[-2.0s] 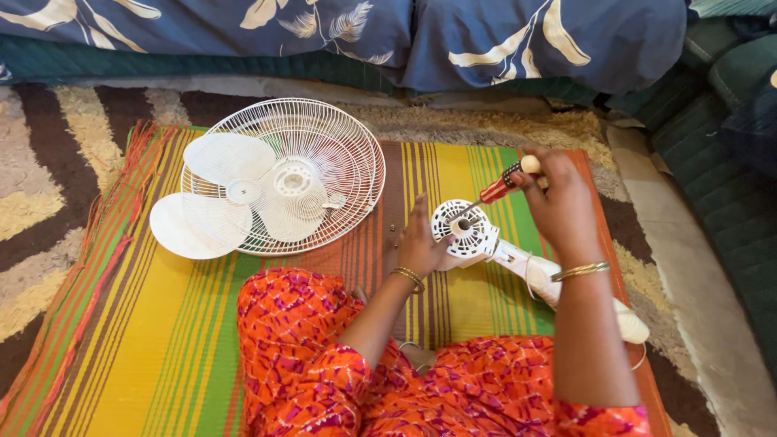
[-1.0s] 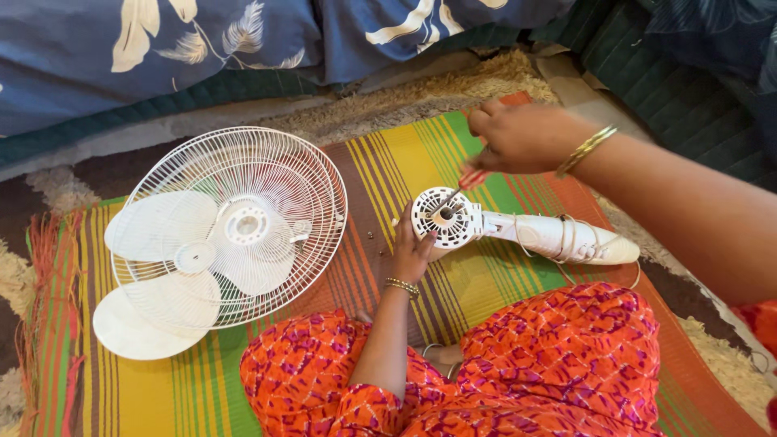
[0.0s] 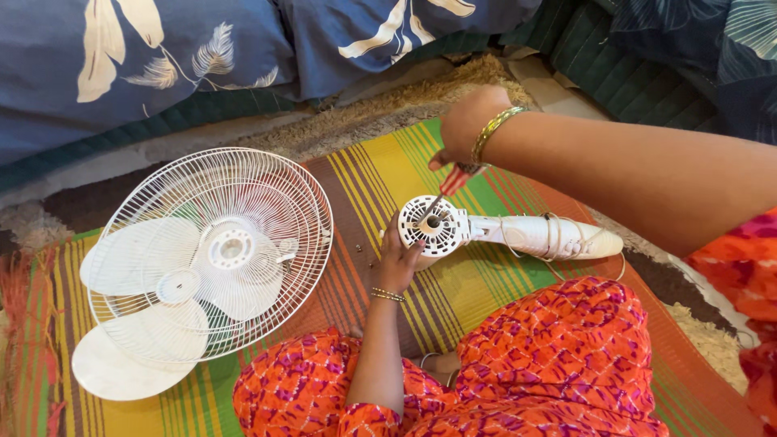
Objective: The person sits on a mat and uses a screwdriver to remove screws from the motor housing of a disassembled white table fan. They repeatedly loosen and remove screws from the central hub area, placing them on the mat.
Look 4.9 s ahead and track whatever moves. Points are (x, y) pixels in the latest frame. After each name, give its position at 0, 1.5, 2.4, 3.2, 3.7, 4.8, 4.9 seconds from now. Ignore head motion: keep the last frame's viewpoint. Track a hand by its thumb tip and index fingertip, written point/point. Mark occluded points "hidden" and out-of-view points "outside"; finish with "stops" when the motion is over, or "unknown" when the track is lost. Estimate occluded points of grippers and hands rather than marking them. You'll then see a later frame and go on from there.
red-handled screwdriver: (450, 185) (429, 199) (434, 191) (433, 180) (434, 190) hidden hidden
left hand: (424, 239)/(397, 212) (421, 240)/(397, 212) (423, 237)/(398, 212) (421, 239)/(397, 212) (423, 240)/(399, 212) (416, 234)/(386, 204) (420, 226)/(414, 202)
right hand: (434, 173)/(474, 148) (446, 192)/(437, 160) (448, 173)/(416, 176) (456, 186)/(431, 151) (447, 195)/(450, 167) (440, 203)/(421, 201) (421, 221)/(398, 192)

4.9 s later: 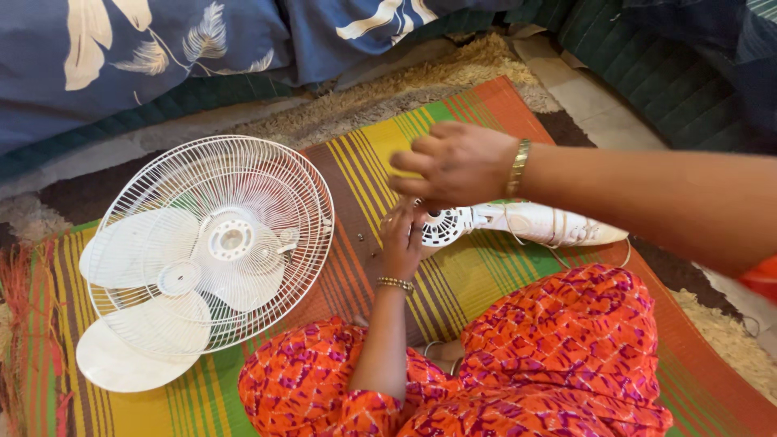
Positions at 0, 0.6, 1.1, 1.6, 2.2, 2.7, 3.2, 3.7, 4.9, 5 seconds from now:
red-handled screwdriver: hidden (444, 169) (435, 185) (435, 190) (427, 177) (434, 174) (440, 175) (439, 181) (482, 276) (479, 283)
left hand: (423, 214)/(417, 190) (428, 207)/(427, 199) (426, 207)/(428, 196) (428, 212)/(429, 204) (432, 202)/(426, 198) (433, 204)/(431, 198) (434, 203)/(431, 197) (435, 203)/(431, 196) (424, 179)/(406, 168) (418, 171)/(408, 173)
right hand: (424, 209)/(401, 179) (434, 96)/(443, 99) (429, 145)/(431, 144) (443, 155)/(427, 158) (404, 153)/(423, 125) (428, 159)/(440, 122) (432, 160)/(444, 126) (429, 166)/(442, 129) (493, 245)/(497, 245) (494, 247)/(499, 244)

